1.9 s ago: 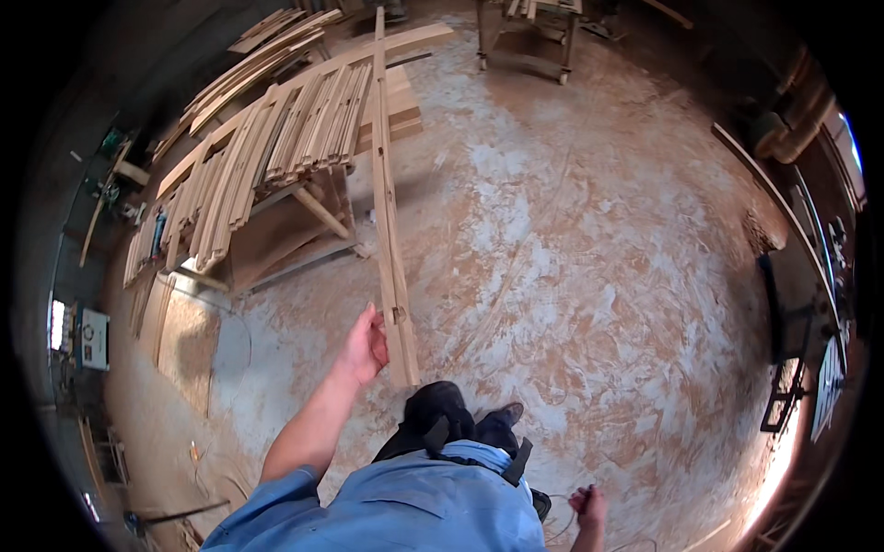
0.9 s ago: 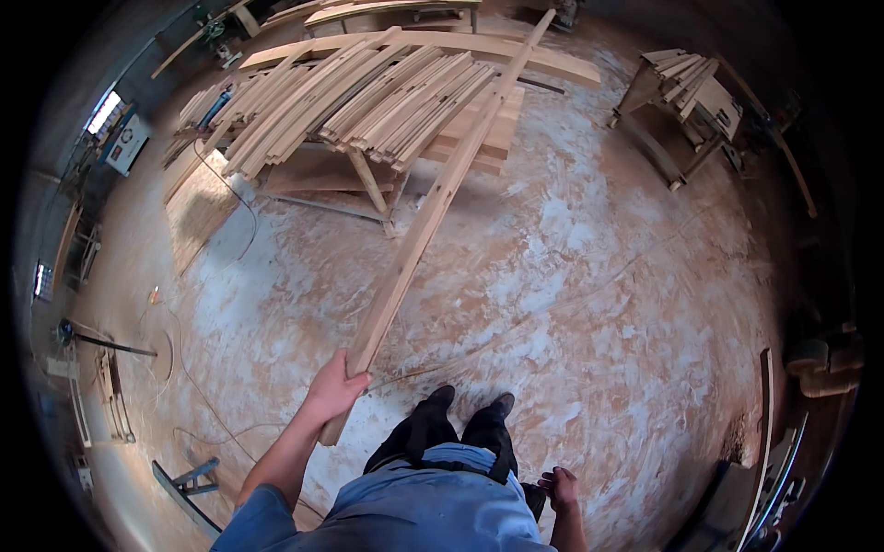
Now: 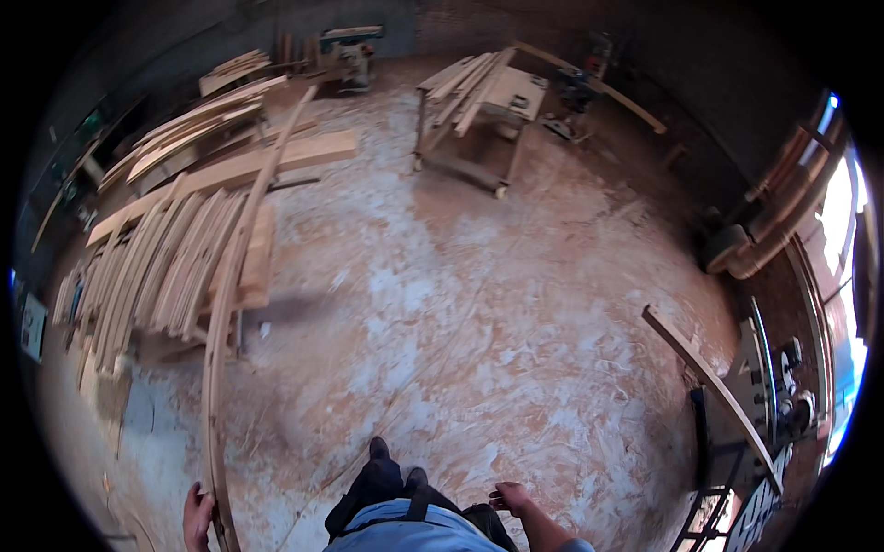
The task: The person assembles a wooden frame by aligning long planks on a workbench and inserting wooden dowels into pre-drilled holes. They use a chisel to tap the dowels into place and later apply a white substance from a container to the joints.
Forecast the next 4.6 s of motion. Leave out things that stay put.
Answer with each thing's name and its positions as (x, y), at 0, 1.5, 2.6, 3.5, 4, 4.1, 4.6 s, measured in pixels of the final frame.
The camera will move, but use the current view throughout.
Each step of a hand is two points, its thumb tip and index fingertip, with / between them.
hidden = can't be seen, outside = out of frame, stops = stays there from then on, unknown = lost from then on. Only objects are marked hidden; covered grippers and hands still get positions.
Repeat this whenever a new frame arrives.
left hand: (209, 498)/(198, 484) (340, 304)/(333, 312) (402, 202)/(395, 203) (404, 223)/(399, 226) (438, 202)/(426, 194) (440, 190)/(428, 179) (365, 301)/(352, 302)
right hand: (496, 485)/(492, 487) (463, 163)/(463, 167) (454, 173)/(445, 178) (442, 179)/(437, 189) (435, 190)/(430, 200) (444, 184)/(442, 192) (481, 147)/(493, 145)

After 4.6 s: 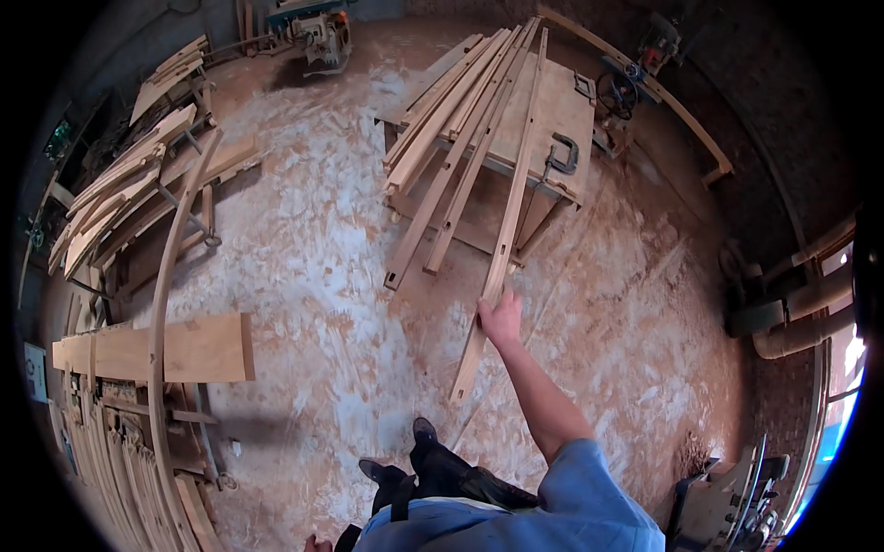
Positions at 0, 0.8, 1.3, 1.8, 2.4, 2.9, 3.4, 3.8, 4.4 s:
long dark-sided wooden plank with black marking: (482, 149) (491, 153) (453, 240) (235, 487) hidden hidden (152, 544) (145, 536) (144, 533)
left hand: (326, 543)/(313, 533) (323, 511)/(316, 501) (365, 461)/(358, 445) outside outside outside unknown
right hand: (481, 299)/(505, 289) (428, 290)/(417, 296) (362, 482)/(362, 487) (442, 296)/(428, 311) (342, 405)/(332, 430) (205, 509)/(209, 511) (181, 505)/(186, 512) (172, 496)/(178, 506) (175, 504)/(204, 516)

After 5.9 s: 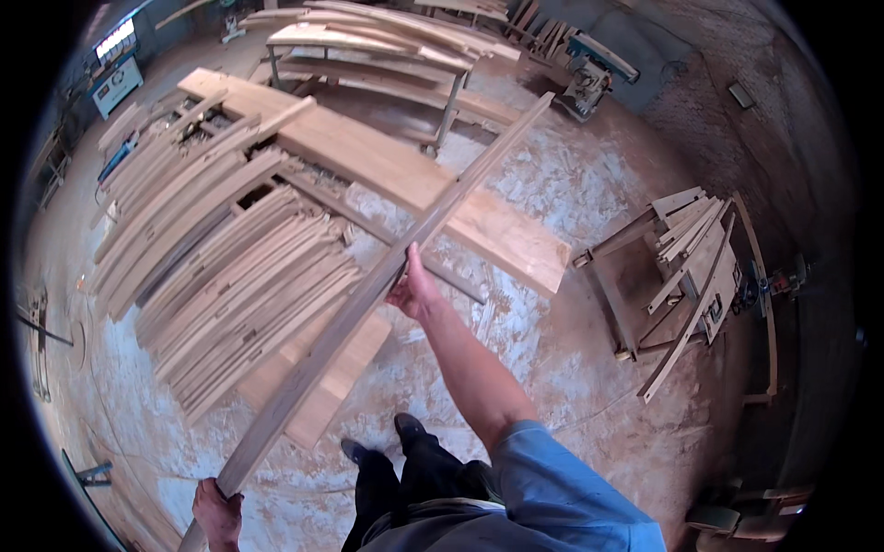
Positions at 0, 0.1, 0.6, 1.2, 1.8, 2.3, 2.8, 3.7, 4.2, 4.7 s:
long light wooden plank with mortise holes: (362, 287) (370, 276) (310, 354) (277, 431) (180, 478) (112, 442) (63, 414) hidden hidden hidden
long dark-sided wooden plank with black marking: (370, 295) (379, 285) (319, 357) (265, 455) (159, 521) (90, 465) hidden hidden hidden hidden
left hand: (238, 501)/(216, 487) (238, 496)/(217, 484) (239, 486)/(235, 483) (236, 512)/(224, 507) (170, 539)/(154, 529) (118, 511)/(106, 503) unknown
right hand: (412, 243)/(382, 260) (413, 237)/(382, 251) (405, 226)/(388, 234) (409, 225)/(390, 229) (85, 410)/(96, 335) (47, 342)/(55, 307) unknown

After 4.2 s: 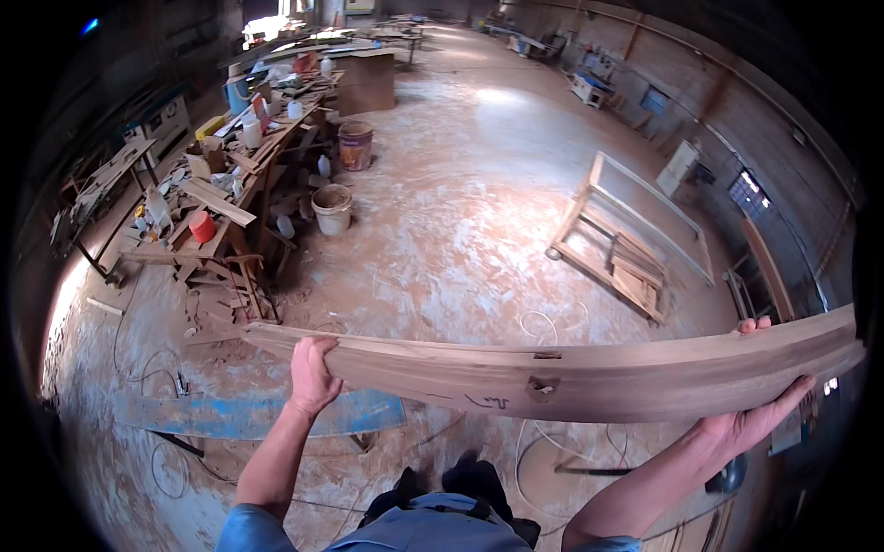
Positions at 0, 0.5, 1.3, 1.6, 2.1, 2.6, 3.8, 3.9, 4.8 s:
long light wooden plank with mortise holes: (566, 359) (581, 224) (569, 201) (576, 195) (577, 192) (571, 189) (583, 202) (583, 202) (591, 210)
long dark-sided wooden plank with black marking: (566, 393) (581, 233) (564, 197) (570, 191) (571, 188) (566, 185) (576, 190) (575, 193) (582, 203)
left hand: (335, 367)/(332, 343) (397, 280)/(394, 263) (428, 227)/(424, 217) (460, 212)/(458, 209) (525, 200)/(522, 205) (554, 193)/(550, 198) (535, 215)/(533, 222) (535, 219)/(535, 225) (560, 207)/(560, 220)
right hand: (802, 372)/(783, 327) (646, 208)/(627, 208) (566, 189)/(561, 199) (569, 190)/(568, 201) (557, 201)/(553, 205) (521, 204)/(515, 209) (528, 230)/(520, 233) (530, 231)/(525, 235) (520, 228)/(545, 246)

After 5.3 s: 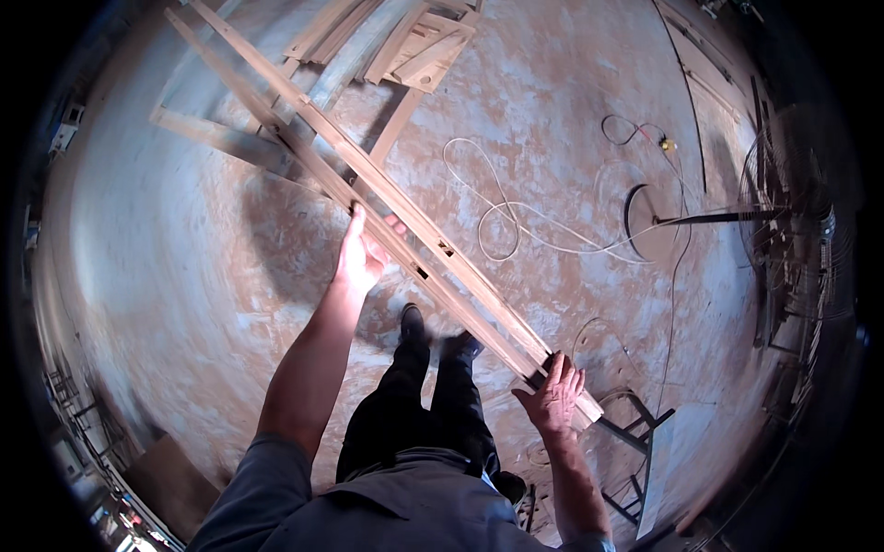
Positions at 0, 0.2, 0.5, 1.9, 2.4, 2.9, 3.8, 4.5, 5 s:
long light wooden plank with mortise holes: (373, 175) (362, 177) (359, 189) (364, 194) (361, 179) (357, 177) (362, 149) stops
long dark-sided wooden plank with black marking: (348, 197) (340, 200) (340, 202) (349, 204) (346, 189) (345, 187) (351, 160) stops
left hand: (356, 205)/(384, 207) (345, 191)/(374, 195) (353, 187)/(384, 186) (427, 242)/(420, 233) (434, 239)/(412, 234) (429, 245)/(428, 243) (449, 264)/(448, 268) (331, 282)/(338, 282) (269, 218)/(274, 211)
right hand: (516, 393)/(560, 352) (518, 389)/(560, 353) (525, 381)/(560, 352) (503, 450)/(524, 436) (502, 462)/(513, 453) (493, 455)/(503, 445) (486, 428)/(495, 416) (469, 389)/(493, 368) (389, 340)/(389, 345)

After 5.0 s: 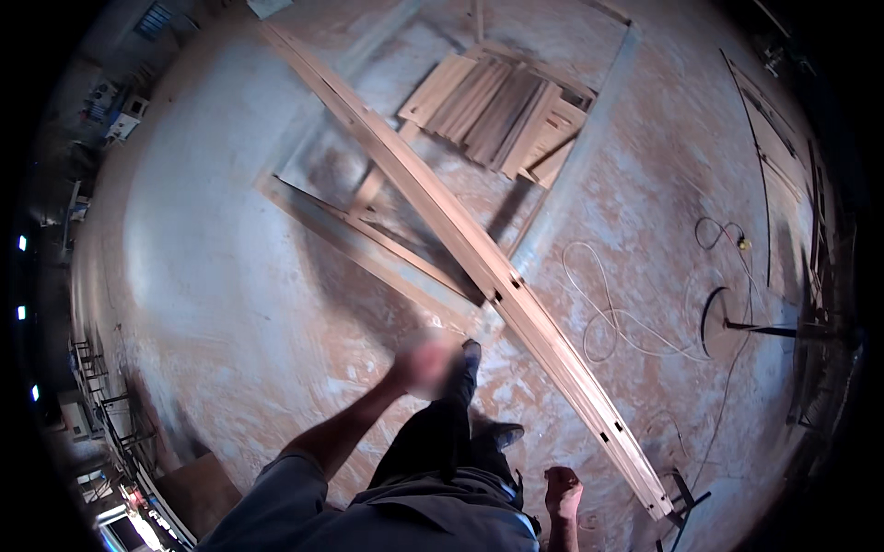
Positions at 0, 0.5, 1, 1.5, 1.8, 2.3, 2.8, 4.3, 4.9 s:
left hand: (447, 357)/(446, 345) (391, 374)/(387, 376) (517, 443)/(518, 427) (561, 503)/(562, 491) (603, 500)/(601, 494) (609, 541)/(608, 534) outside/(603, 548) outside outside
right hand: (553, 472)/(549, 474) (518, 475)/(524, 463) outside/(486, 546) outside outside outside outside outside outside

